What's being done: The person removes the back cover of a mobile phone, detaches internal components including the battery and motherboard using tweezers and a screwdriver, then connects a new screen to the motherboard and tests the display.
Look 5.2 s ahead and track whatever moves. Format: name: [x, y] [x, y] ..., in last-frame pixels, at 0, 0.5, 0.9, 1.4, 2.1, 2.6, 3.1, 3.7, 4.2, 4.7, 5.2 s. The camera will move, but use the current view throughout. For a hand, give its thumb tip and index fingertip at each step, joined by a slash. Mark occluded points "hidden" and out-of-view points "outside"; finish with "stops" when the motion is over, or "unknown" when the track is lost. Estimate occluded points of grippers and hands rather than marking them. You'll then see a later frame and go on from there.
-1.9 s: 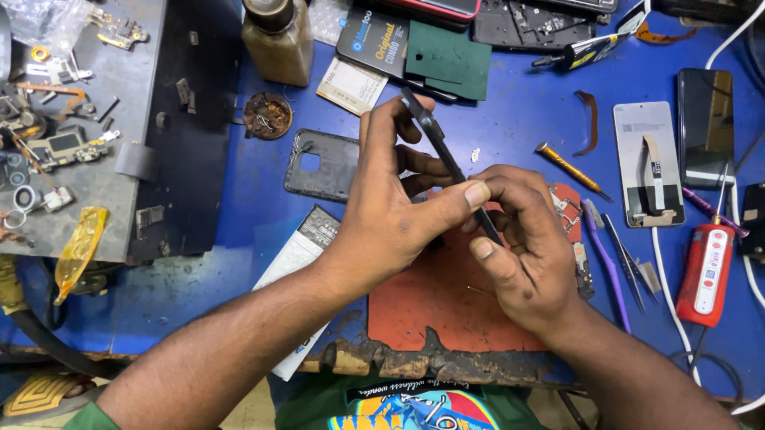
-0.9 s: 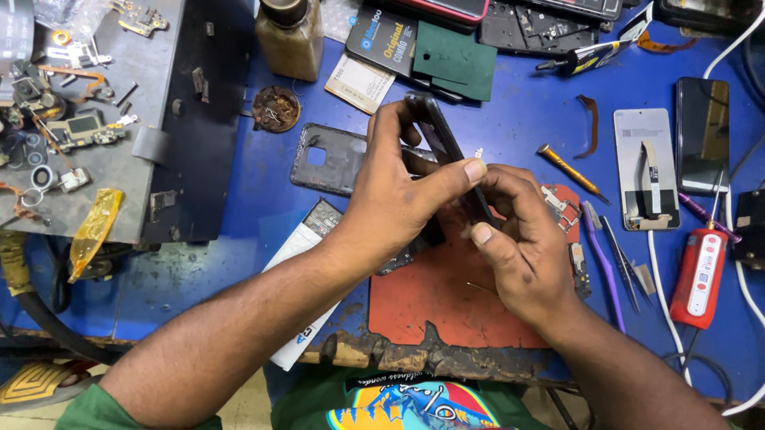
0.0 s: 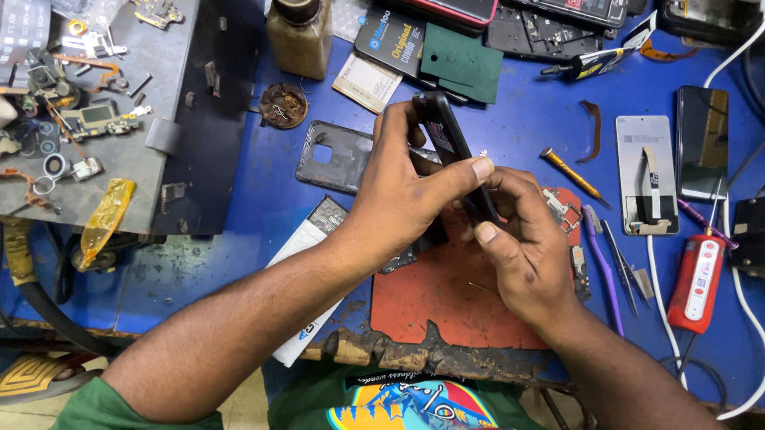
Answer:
smartphone with new ASK screen: [459, 159] [458, 158] [456, 157] [490, 154] [511, 199] [546, 199] [546, 200] [546, 213] [537, 213] [515, 183] [470, 138]
left hand: [483, 166]/[435, 110] [480, 166]/[435, 114] [483, 163]/[434, 112] [472, 156]/[477, 120] [497, 198]/[502, 124] [497, 217]/[511, 185] [495, 215]/[508, 199] [493, 212]/[506, 180] [504, 234]/[502, 183] [474, 190]/[494, 134] [501, 178]/[514, 158]
right hand: [484, 227]/[477, 178] [482, 225]/[477, 178] [481, 226]/[477, 180] [558, 190]/[482, 160] [563, 207]/[582, 205] [589, 206]/[607, 209] [588, 206]/[609, 204] [588, 219]/[611, 222] [580, 215]/[608, 212] [566, 208]/[587, 185] [600, 174]/[602, 161]

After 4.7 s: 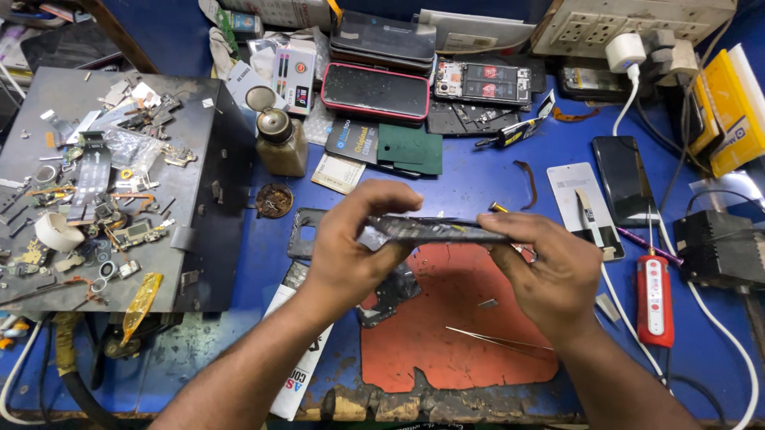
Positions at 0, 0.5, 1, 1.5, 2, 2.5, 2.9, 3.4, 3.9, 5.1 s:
smartphone with new ASK screen: [440, 231] [407, 203] [396, 201] [396, 215] [408, 235] [427, 294] [424, 298] [423, 305] [441, 317] [414, 288]
black charging cable: hidden hidden hidden hidden outside [516, 367] [512, 366] [504, 366] [503, 382] [460, 369]
long metal tweezers: [500, 339] [500, 339] [500, 339] [500, 339] [500, 339] hidden hidden hidden hidden [511, 305]
left hand: [410, 241]/[411, 198] [435, 230]/[445, 213] [429, 227]/[432, 223] [425, 248]/[435, 231] [439, 274]/[441, 242] [449, 312]/[449, 279] [449, 317]/[442, 280] [455, 328]/[453, 314] [470, 358]/[473, 315] [431, 324]/[430, 306]
right hand: [488, 244]/[494, 223] [516, 215]/[514, 205] [699, 293]/[690, 291] outside outside/[543, 426] [493, 365]/[516, 352] [492, 365]/[512, 356] [486, 363]/[505, 357] [506, 368]/[493, 337] [533, 324]/[536, 315]

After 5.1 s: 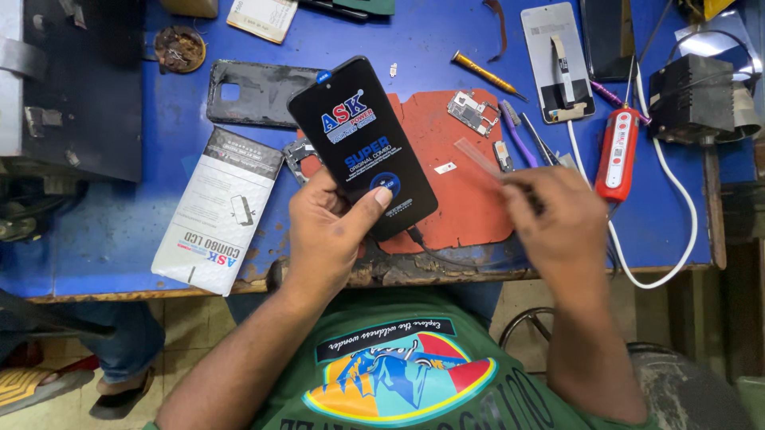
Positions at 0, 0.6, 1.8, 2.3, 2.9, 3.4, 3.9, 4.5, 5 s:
smartphone with new ASK screen: [363, 149] [365, 152] [384, 170] [425, 167] [455, 157] [492, 137] [437, 186] [411, 201] [415, 213]
white ASK combo LCD box: [219, 211] [219, 211] [219, 211] [215, 194] [209, 205] [381, 241] [468, 177] stops
long metal tweezers: [484, 164] [548, 150] stops
left hand: [385, 193]/[384, 172] [386, 196]/[384, 174] [400, 220]/[394, 179] [233, 202]/[185, 155] [194, 259]/[184, 215] [367, 277]/[390, 240] [304, 245]/[305, 235] [298, 218]/[298, 203] [373, 220]/[389, 192]
right hand: [507, 188]/[512, 177] [504, 178]/[516, 161] [421, 224]/[418, 185] [450, 225]/[453, 183] [471, 217]/[478, 173] [496, 206]/[514, 163] [488, 213]/[490, 188] [481, 224]/[468, 208] [445, 260]/[422, 230]

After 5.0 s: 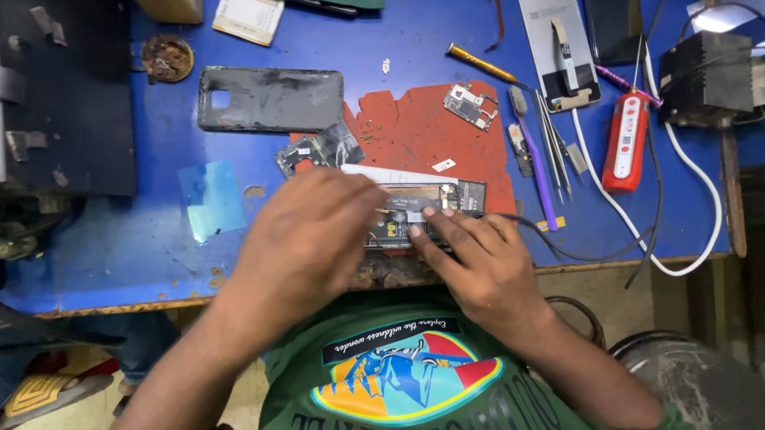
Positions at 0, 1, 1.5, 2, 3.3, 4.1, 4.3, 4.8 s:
smartphone with new ASK screen: [406, 215] [439, 189] [438, 191] [412, 191] stops
purple toothbrush: [534, 159] [534, 159] [534, 159] [534, 159] [494, 165] [526, 125] [503, 125] [466, 159]
small black speaker module: [520, 149] [520, 149] [522, 148] [467, 202] [417, 155] [423, 139] [416, 141] [431, 151]
left hand: [364, 224]/[378, 195] [409, 220]/[430, 193] [434, 209]/[432, 189] [462, 187]/[452, 171] [426, 156]/[433, 113] [427, 143]/[435, 76] [395, 91]/[446, 87] [415, 185]/[457, 104]
right hand: [441, 259]/[417, 229] [524, 158]/[524, 141] [520, 158]/[538, 109] [466, 189]/[480, 176] [513, 160]/[523, 145] [536, 124]/[552, 127] [514, 136]/[529, 133] [484, 156]/[496, 150]

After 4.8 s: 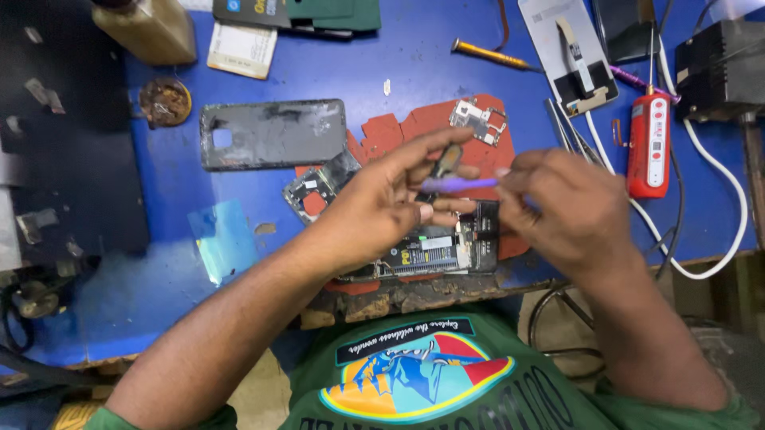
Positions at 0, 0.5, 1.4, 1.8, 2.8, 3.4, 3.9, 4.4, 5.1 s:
smartphone with new ASK screen: [421, 248] [421, 248] [421, 248] [421, 248] [454, 223] [453, 219] [450, 225] stops
purple toothbrush: [478, 184] [491, 167] [456, 189] [454, 204] [569, 215] [517, 254] [528, 262] [522, 252] [603, 92]
small black speaker module: [442, 170] [432, 181] [420, 172] [428, 176] hidden hidden hidden hidden hidden
left hand: [427, 218]/[465, 134] [423, 222]/[460, 138] [421, 159]/[450, 124] [417, 160]/[438, 106] [455, 253]/[450, 183] [445, 270]/[446, 192] [445, 270]/[445, 195] [442, 272]/[447, 186] [441, 270]/[443, 197]
right hand: [498, 184]/[509, 178] [510, 171]/[520, 173] [506, 194]/[506, 187] [475, 216]/[486, 215] [592, 221]/[600, 207] [541, 279]/[546, 267] [566, 286]/[562, 267] [558, 284]/[559, 260] [630, 121]/[627, 111]

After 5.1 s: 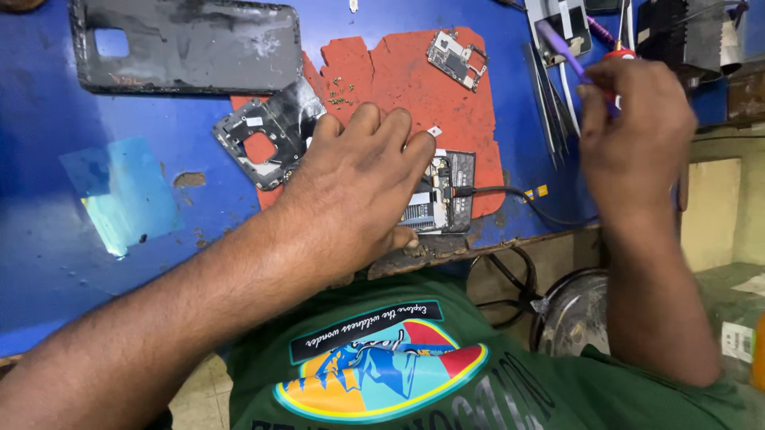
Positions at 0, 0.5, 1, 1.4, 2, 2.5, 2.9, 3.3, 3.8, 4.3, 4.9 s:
long metal tweezers: [544, 107] [620, 110] [551, 214] [530, 214] [615, 213] [548, 134] [531, 147] stops
purple toothbrush: [574, 62] [558, 88] [558, 88] [558, 88] [558, 88] [558, 88] [591, 60] [539, 185] [497, 211] [485, 228] [503, 221]
left hand: [399, 240]/[412, 156] [404, 238]/[401, 158] [393, 216]/[393, 167] [397, 214]/[398, 161] [395, 203]/[400, 161] [415, 242]/[416, 157] [414, 241]/[408, 162] [403, 218]/[413, 161] [398, 203]/[405, 166] [400, 203]/[406, 164] [412, 235]/[415, 158]
right hand: [595, 97]/[597, 86] [599, 113]/[606, 113] [481, 211]/[499, 194] [472, 210]/[488, 199] [575, 241]/[578, 225] [569, 169]/[578, 152] [612, 98]/[599, 70] [559, 189]/[563, 179] [522, 227]/[527, 219] [514, 246]/[515, 228] [529, 239]/[542, 234]

